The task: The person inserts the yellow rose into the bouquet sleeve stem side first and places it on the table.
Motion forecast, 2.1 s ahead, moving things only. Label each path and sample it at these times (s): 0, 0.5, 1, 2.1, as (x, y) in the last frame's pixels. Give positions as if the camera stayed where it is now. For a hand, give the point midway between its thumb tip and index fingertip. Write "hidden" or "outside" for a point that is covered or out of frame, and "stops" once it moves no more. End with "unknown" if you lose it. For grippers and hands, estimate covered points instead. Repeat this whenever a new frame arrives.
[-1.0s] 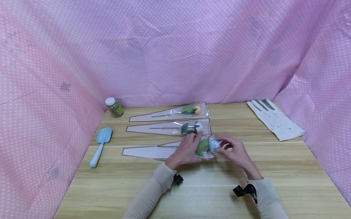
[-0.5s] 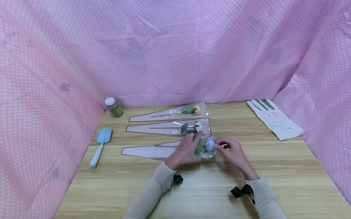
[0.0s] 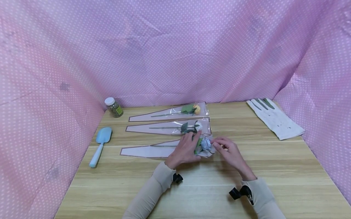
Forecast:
right hand: (212, 144) (207, 147) (205, 150) (213, 150)

